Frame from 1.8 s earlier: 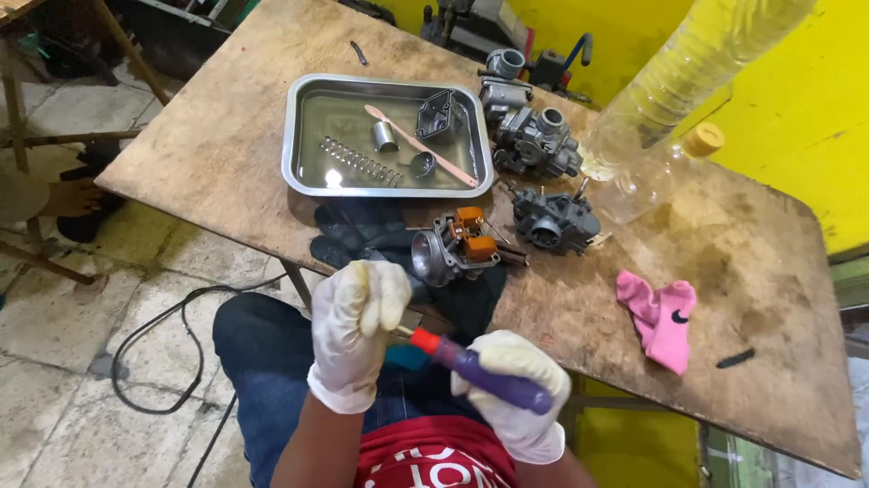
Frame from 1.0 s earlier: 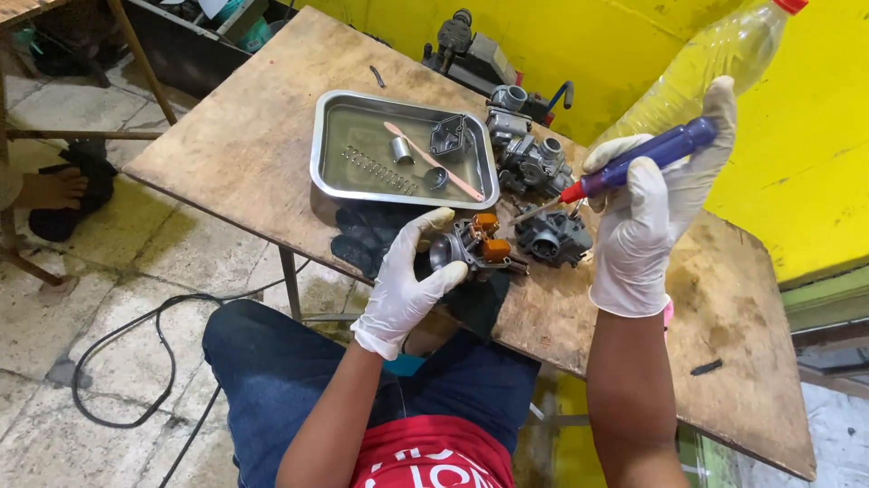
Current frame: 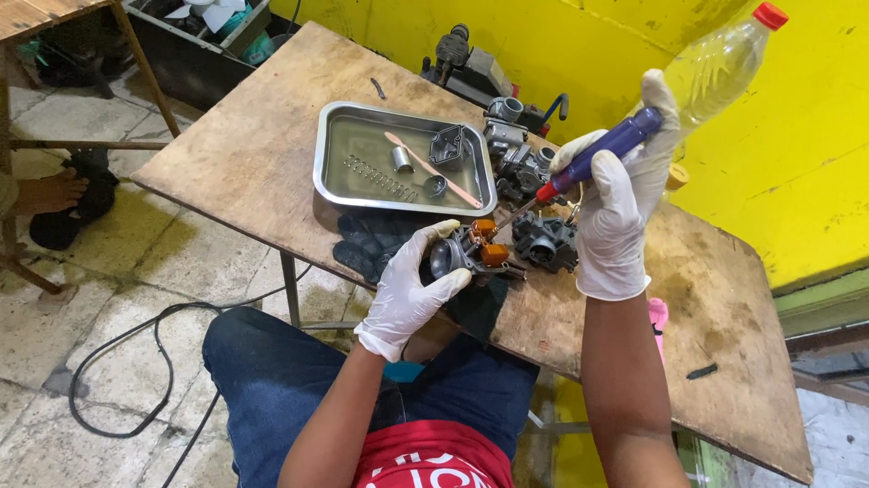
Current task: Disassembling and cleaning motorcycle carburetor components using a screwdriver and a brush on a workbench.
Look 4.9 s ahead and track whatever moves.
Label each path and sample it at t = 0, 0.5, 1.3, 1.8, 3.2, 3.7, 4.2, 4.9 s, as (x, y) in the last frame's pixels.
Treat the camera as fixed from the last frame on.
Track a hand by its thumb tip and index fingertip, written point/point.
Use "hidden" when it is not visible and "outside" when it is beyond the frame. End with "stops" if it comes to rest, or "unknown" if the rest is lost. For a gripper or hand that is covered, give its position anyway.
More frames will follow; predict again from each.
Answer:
purple and red screwdriver: (581, 165) (579, 151) (584, 159) (578, 161) (566, 156) (569, 161) (574, 163) (568, 154)
right hand: (598, 151)/(646, 83) (647, 88)/(604, 98) (656, 101)/(606, 111) (653, 100)/(605, 107) (640, 100)/(632, 77) (615, 117)/(631, 88) (615, 108)/(641, 95) (608, 93)/(628, 77)

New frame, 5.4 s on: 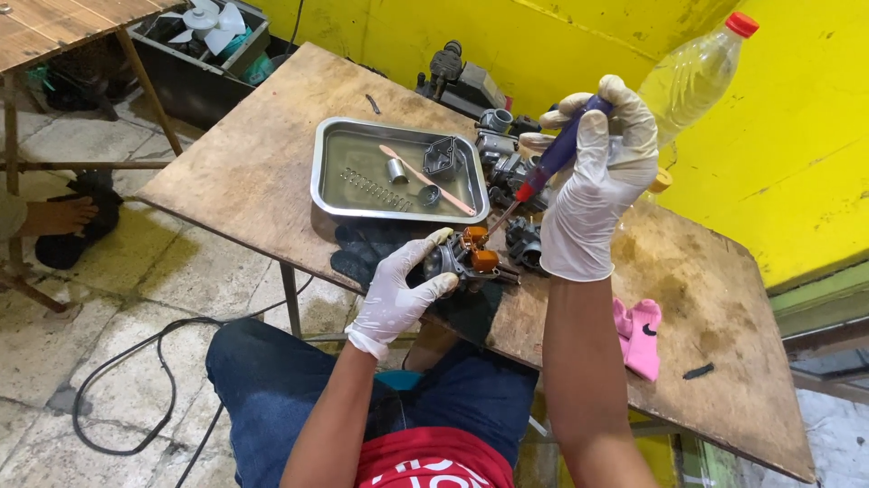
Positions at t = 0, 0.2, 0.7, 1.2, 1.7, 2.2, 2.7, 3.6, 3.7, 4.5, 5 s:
purple and red screwdriver: (553, 160) (557, 162) (558, 162) (561, 163) (565, 163) (556, 161) (560, 166) (563, 164) (564, 163) (566, 165) (587, 168)
right hand: (595, 110)/(608, 88) (591, 112)/(615, 94) (598, 116)/(612, 94) (612, 120)/(614, 93) (614, 123)/(617, 94) (599, 116)/(616, 87) (588, 118)/(613, 95) (602, 116)/(614, 93) (607, 124)/(611, 97) (618, 130)/(616, 98) (640, 131)/(646, 105)

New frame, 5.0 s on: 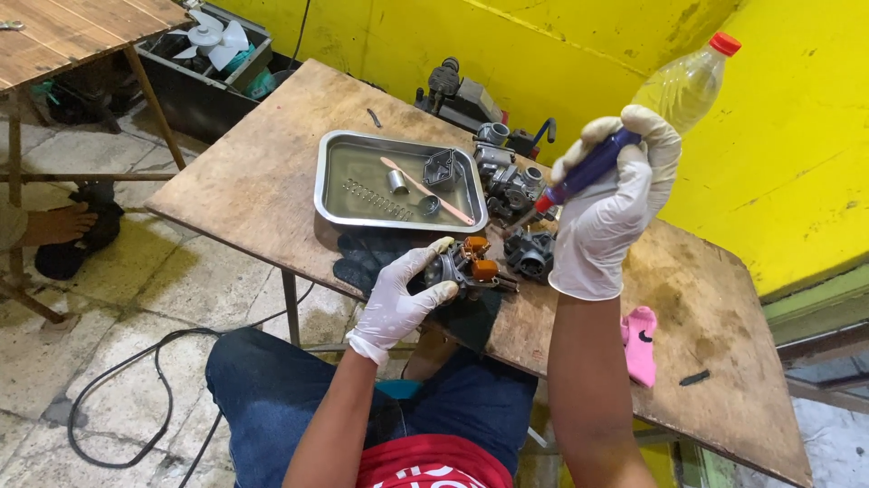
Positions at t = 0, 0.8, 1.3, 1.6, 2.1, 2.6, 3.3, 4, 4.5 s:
purple and red screwdriver: (580, 178) (504, 237) (487, 193) (510, 228) (537, 251) (510, 287) (515, 306) stops
carburetor with orange floats: (466, 268) (465, 268) (465, 267) (465, 269) (465, 269) (465, 268) (462, 266) (464, 276) (463, 292)
left hand: (463, 288)/(454, 238) (464, 287)/(454, 237) (464, 286)/(454, 238) (463, 288)/(454, 236) (464, 289)/(454, 239) (463, 291)/(455, 239) (457, 285)/(447, 237) (467, 308)/(457, 249) (462, 328)/(458, 268)
right hand: (628, 143)/(633, 118) (493, 239)/(490, 230) (469, 188)/(463, 180) (497, 221)/(486, 212) (529, 242)/(509, 223) (502, 286)/(495, 257) (530, 272)/(523, 258) (497, 248)/(491, 248) (491, 246)/(487, 250)

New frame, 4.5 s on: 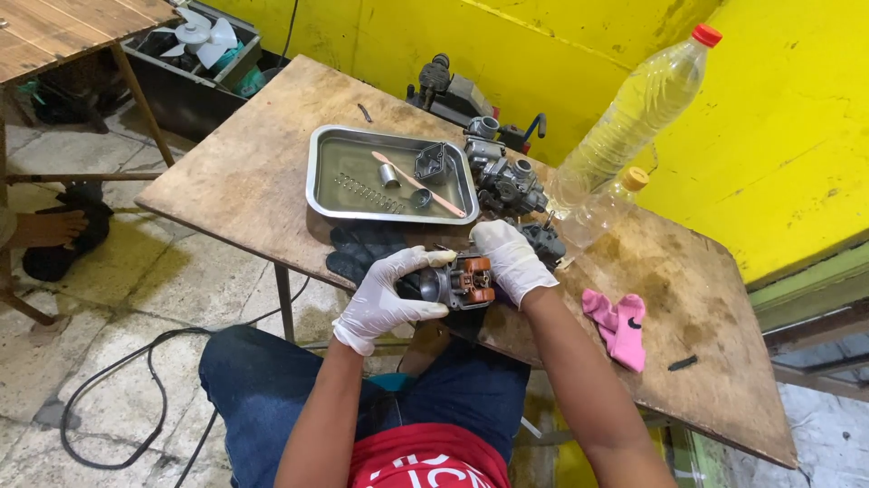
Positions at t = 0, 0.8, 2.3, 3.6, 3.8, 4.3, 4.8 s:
carburetor with orange floats: (454, 283) (451, 289) (454, 289) (453, 272) (454, 267) (434, 270) (418, 274)
thin metal needle: hidden (502, 226) (523, 209) (527, 263) (530, 263) (509, 286) (502, 268)
left hand: (453, 319)/(449, 260) (447, 324)/(446, 267) (447, 321)/(448, 266) (460, 328)/(444, 231) (463, 303)/(444, 227) (413, 291)/(436, 228) (394, 287)/(427, 238)
right hand: (482, 240)/(478, 244) (518, 209)/(512, 194) (482, 224)/(491, 221) (489, 241)/(497, 234) (494, 247)/(499, 238) (477, 275)/(481, 263) (471, 254)/(497, 246)

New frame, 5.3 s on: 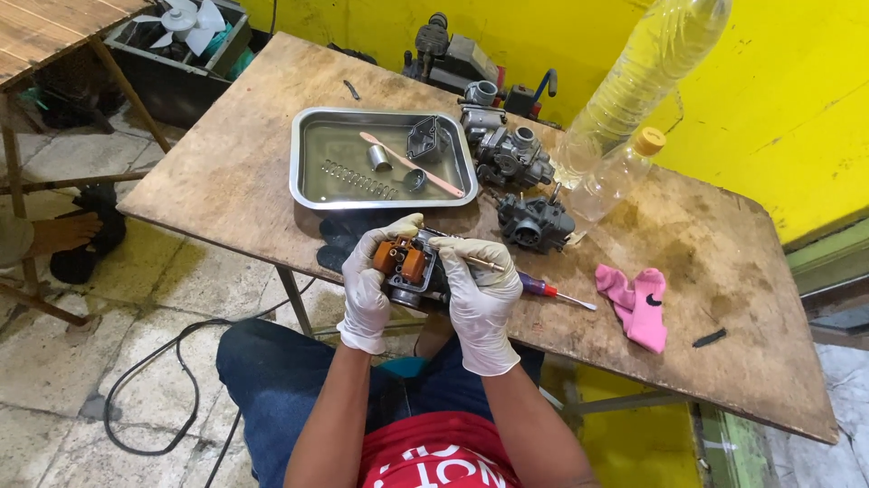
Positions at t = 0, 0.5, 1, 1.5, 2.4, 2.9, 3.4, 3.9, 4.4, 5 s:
left hand: (387, 267)/(414, 232) (386, 267)/(417, 232) (386, 275)/(419, 230) (388, 276)/(419, 230) (375, 257)/(417, 227) (388, 247)/(418, 229) (395, 237)/(414, 237) (397, 236)/(414, 238) (398, 232)/(410, 239) (403, 237)/(417, 239)
right hand: (437, 247)/(455, 248) (429, 249)/(446, 251) (430, 243)/(449, 244) (429, 244)/(447, 246) (429, 249)/(444, 249) (429, 249)/(443, 248) (418, 256)/(433, 251) (422, 255)/(434, 255) (421, 253)/(426, 253) (433, 256)/(439, 257)

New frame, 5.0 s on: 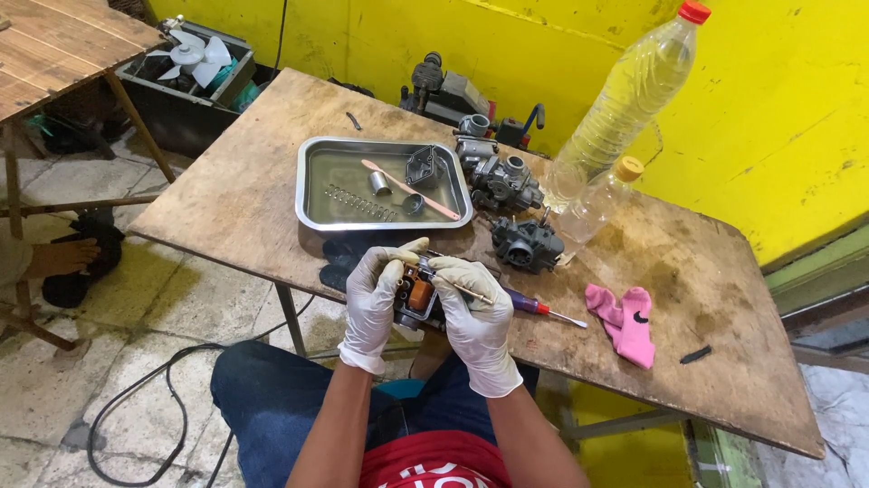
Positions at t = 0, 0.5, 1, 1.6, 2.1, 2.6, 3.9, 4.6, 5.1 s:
carburetor with orange floats: (414, 296) (412, 297) (413, 300) (415, 297) (448, 311) (454, 313) (447, 311) (449, 306) (446, 298)
thin metal needle: (466, 290) (460, 290) (462, 294) (468, 310) (507, 321) (508, 328) (470, 305) hidden hidden
left hand: (403, 255)/(416, 258) (400, 255)/(415, 260) (398, 253)/(411, 263) (386, 259)/(420, 244) (453, 290)/(461, 276) (459, 292)/(465, 284) (447, 294)/(460, 286) (420, 274)/(464, 272) (379, 287)/(462, 258)
right hand: (431, 273)/(437, 275) (424, 273)/(428, 277) (429, 278)/(434, 282) (436, 291)/(440, 284) (472, 304)/(485, 303) (488, 307)/(488, 313) (490, 299)/(477, 345) (481, 282)/(473, 325) (478, 276)/(477, 306)

